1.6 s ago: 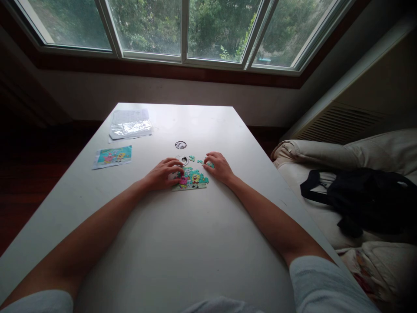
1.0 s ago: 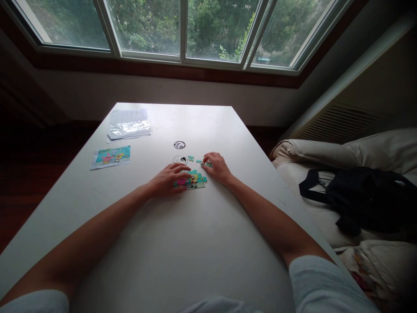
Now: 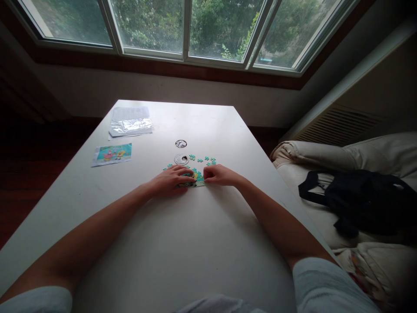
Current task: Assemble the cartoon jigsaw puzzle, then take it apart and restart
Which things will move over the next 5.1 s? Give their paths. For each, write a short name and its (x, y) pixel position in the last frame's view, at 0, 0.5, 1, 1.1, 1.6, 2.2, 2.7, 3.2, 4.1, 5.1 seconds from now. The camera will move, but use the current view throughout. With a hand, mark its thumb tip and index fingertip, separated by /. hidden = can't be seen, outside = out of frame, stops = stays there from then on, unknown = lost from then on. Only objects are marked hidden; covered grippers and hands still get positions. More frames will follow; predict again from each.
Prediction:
small teal jigsaw piece: (205, 179) (208, 178) (208, 176) (217, 176) stops
small teal jigsaw piece: (200, 160) (200, 160) (200, 160) (200, 160) (200, 160) (203, 163) (204, 167) stops
right hand: (208, 181)/(208, 181) (208, 178)/(210, 177) (207, 176)/(211, 176) (209, 168)/(211, 169) (214, 160)/(211, 161) (206, 165)/(205, 164) (203, 168)/(206, 167) (210, 161)/(207, 159) (209, 164)/(211, 163) (208, 161)/(206, 159)

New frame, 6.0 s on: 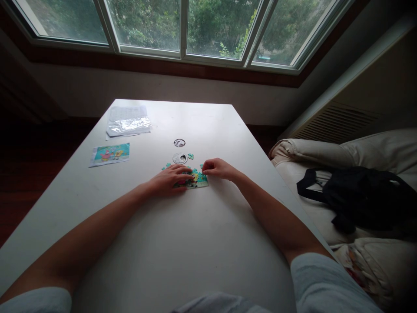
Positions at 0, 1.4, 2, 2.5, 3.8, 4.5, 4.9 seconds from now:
left hand: (186, 188)/(196, 179) (186, 189)/(196, 179) (186, 189)/(195, 179) (187, 190)/(196, 184) (189, 192)/(198, 186) (169, 161)/(175, 161) (168, 163)/(172, 163)
right hand: (204, 173)/(203, 173) (204, 168)/(202, 165) (205, 168)/(204, 167) (202, 167)/(198, 163) (199, 167)/(196, 164) (199, 165)/(195, 157) (198, 167)/(194, 166)

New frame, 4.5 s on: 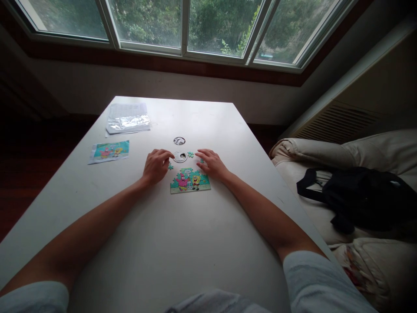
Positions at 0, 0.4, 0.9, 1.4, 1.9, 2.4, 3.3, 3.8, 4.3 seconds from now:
small teal jigsaw piece: (191, 153) (193, 156) (194, 162) (197, 164) (196, 166) (194, 168) (200, 159) stops
left hand: (168, 158)/(174, 159) (167, 161)/(172, 161) (171, 162)/(174, 163) (171, 162)/(173, 163) (175, 165)/(177, 164) (185, 183)/(189, 177) (184, 182)/(189, 177) (184, 185)/(192, 177) (184, 186)/(193, 178)
right hand: (198, 163)/(195, 155) (197, 165)/(193, 164) (197, 164)/(195, 162) (196, 166)/(198, 163) (198, 166)/(197, 165) (197, 169)/(194, 169) (204, 158)/(201, 158) (208, 157)/(204, 157) (209, 163)/(208, 163)

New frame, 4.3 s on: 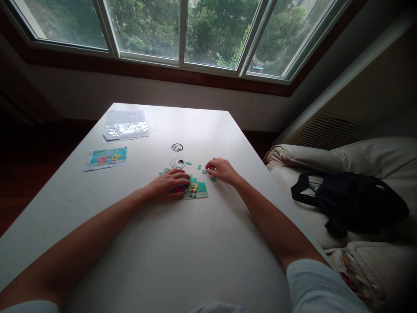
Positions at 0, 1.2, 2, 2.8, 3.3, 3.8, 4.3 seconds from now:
right hand: (208, 170)/(206, 170) (216, 165)/(213, 165) (209, 164)/(207, 165) (218, 166)/(218, 167) (217, 165)/(216, 165) (218, 171)/(218, 171) (216, 175)/(218, 175)

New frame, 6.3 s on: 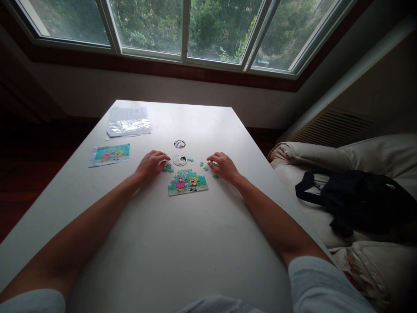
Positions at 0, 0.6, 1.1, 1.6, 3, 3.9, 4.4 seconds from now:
small teal jigsaw piece: (215, 177) (211, 173) (209, 173) (208, 174) (189, 172) (202, 173) (203, 173)
left hand: (167, 163)/(171, 161) (165, 170)/(170, 170) (168, 175)/(172, 171) (169, 172)/(173, 170) (189, 173)/(186, 173) (185, 188)/(190, 180) (185, 189)/(190, 181)
right hand: (210, 163)/(207, 162) (211, 174)/(215, 172) (210, 174)/(214, 173) (209, 174)/(213, 173) (191, 173)/(192, 173) (204, 172)/(204, 172) (203, 172)/(204, 172)

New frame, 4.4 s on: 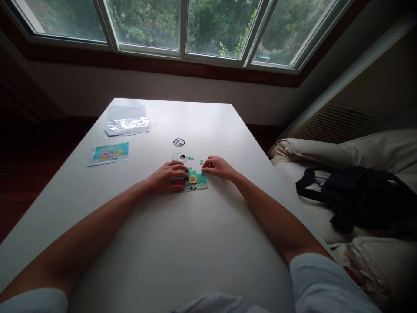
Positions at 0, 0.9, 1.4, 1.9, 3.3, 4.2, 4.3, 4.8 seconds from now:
small teal jigsaw piece: (202, 171) (203, 171) hidden hidden (215, 175) hidden hidden hidden
small teal jigsaw piece: (190, 158) (190, 158) (190, 158) (190, 158) (190, 158) (196, 164) stops
left hand: (184, 188)/(189, 180) (184, 187)/(189, 179) (181, 171)/(183, 169) (163, 162)/(166, 161) (166, 164)/(168, 164) stops
right hand: (203, 170)/(203, 170) (203, 171)/(204, 170) (204, 165)/(203, 166) (205, 163)/(201, 160) (214, 156)/(210, 156) (199, 166)/(196, 163) stops

